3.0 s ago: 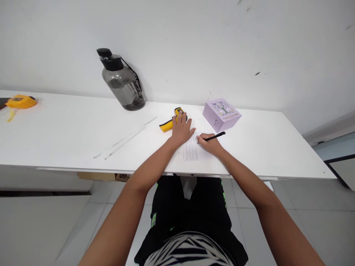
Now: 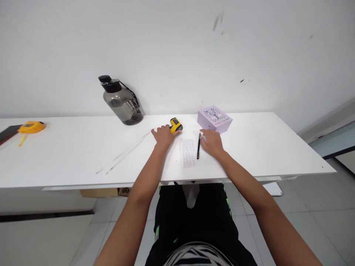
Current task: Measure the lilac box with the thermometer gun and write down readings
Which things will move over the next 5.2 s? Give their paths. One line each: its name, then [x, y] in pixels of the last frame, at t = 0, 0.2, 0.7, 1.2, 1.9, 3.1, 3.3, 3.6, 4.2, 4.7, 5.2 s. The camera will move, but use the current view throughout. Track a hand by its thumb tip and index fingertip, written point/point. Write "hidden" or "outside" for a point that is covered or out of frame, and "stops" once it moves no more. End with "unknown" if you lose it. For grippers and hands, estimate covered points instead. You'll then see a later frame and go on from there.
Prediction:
yellow and black thermometer gun: [174, 127] [174, 127] [177, 122] [181, 125] [186, 125] stops
lilac box: [214, 119] [213, 119] [214, 118] [218, 114] [215, 111] [209, 114] stops
left hand: [181, 130]/[171, 129] [181, 130]/[171, 129] [180, 123]/[175, 124] [167, 115]/[189, 127] [188, 127]/[195, 127] [191, 126]/[194, 129] [191, 126]/[193, 129] [190, 126]/[193, 128] [191, 128]/[193, 130] stops
right hand: [203, 137]/[200, 131] [206, 131]/[215, 119] [209, 130]/[224, 119] [226, 121]/[228, 119] [228, 120]/[216, 117] [214, 126]/[211, 119] stops

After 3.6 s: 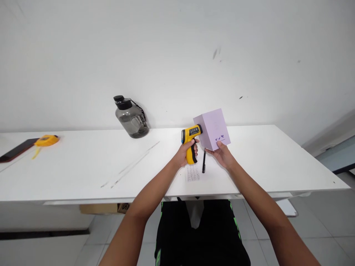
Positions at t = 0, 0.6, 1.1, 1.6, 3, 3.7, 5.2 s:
yellow and black thermometer gun: [190, 140] [190, 141] [190, 141] [190, 141] [182, 131] [178, 137] [180, 139]
lilac box: [212, 129] [213, 129] [213, 129] [213, 128] [225, 126] [226, 131] [225, 133]
left hand: [195, 140]/[197, 142] [196, 142]/[197, 143] [196, 143]/[198, 142] [196, 144]/[198, 142] [187, 139]/[182, 133] [180, 144]/[175, 138] [186, 143]/[178, 140]
right hand: [217, 141]/[214, 135] [217, 141]/[214, 134] [217, 141]/[214, 134] [217, 140]/[214, 134] [227, 135]/[240, 132] [221, 138]/[236, 130] [203, 153]/[206, 155]

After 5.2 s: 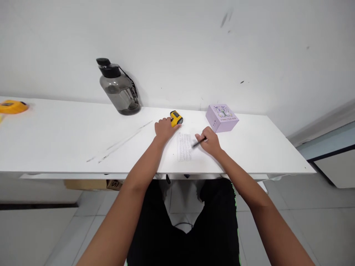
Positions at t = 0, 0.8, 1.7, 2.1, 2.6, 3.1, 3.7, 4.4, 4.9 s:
yellow and black thermometer gun: [174, 120] [174, 120] [174, 120] [174, 120] [174, 120] [174, 120] [174, 120] [173, 116] [170, 110]
black pen: [200, 141] [205, 138] [205, 139] [206, 138] [206, 139] [206, 139] [207, 141] [192, 142] [192, 142]
left hand: [180, 124]/[172, 121] [180, 125]/[170, 115] [181, 125]/[171, 117] [181, 125]/[172, 117] [181, 125]/[172, 117] [181, 124]/[172, 118] [181, 126]/[173, 121] [178, 124]/[168, 113] [177, 120]/[167, 111]
right hand: [197, 134]/[199, 137] [191, 138]/[193, 144] [191, 139]/[194, 145] [192, 138]/[194, 145] [192, 138]/[194, 145] [192, 138]/[196, 145] [193, 139]/[196, 145] [209, 120]/[211, 108] [213, 125]/[233, 117]

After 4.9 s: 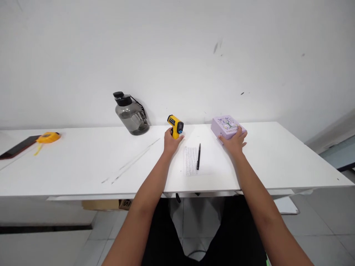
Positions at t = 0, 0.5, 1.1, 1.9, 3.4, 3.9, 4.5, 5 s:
yellow and black thermometer gun: [176, 127] [183, 129] [190, 133] stops
lilac box: [227, 128] [227, 127] [222, 118] [215, 120] stops
left hand: [183, 135]/[173, 127] [185, 136]/[180, 128] [195, 135]/[196, 131] stops
right hand: [220, 136]/[240, 126] [220, 135]/[238, 126] [235, 126]/[226, 122] [227, 129]/[219, 123] [225, 129]/[216, 125] stops

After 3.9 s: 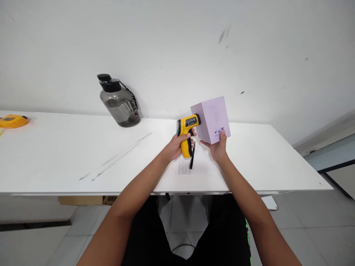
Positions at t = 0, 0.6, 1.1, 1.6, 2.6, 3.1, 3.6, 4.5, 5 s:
yellow and black thermometer gun: [186, 132] [186, 132] [186, 132] [186, 132] [185, 133] [177, 127] [177, 130] [173, 131] [173, 131]
lilac box: [212, 120] [212, 120] [212, 120] [212, 120] [212, 120] [211, 125] [215, 127] stops
black pen: [192, 156] [192, 156] [192, 156] [192, 156] [192, 156] [192, 156] [192, 156] [214, 129] [209, 154]
left hand: [192, 134]/[194, 130] [193, 134]/[194, 131] [192, 135]/[193, 131] [192, 135]/[193, 131] [191, 134]/[191, 133] [179, 133]/[175, 131] [183, 135]/[174, 133] [178, 136]/[172, 132] [177, 136]/[171, 131]
right hand: [224, 129]/[213, 124] [224, 129]/[214, 124] [224, 129]/[213, 124] [224, 129]/[213, 125] [220, 129]/[219, 127] [214, 132]/[228, 125] [209, 135]/[225, 126] [209, 135]/[211, 135] [194, 148]/[190, 150]

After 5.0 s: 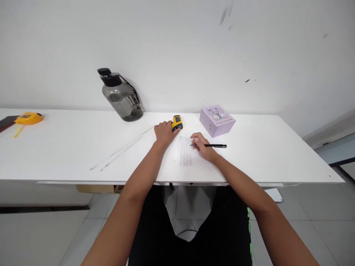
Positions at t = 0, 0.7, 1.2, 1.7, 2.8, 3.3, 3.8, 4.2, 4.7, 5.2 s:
black pen: [210, 146] [202, 140] [203, 140] [203, 141] [205, 142] [197, 147] [188, 137] stops
right hand: [194, 140]/[191, 142] [190, 143]/[198, 150] [191, 143]/[198, 149] [190, 142]/[199, 149] [192, 140]/[198, 149] [202, 137]/[197, 134] [209, 126]/[212, 120] [208, 128]/[234, 113] [210, 128]/[236, 115] [221, 121]/[235, 116]

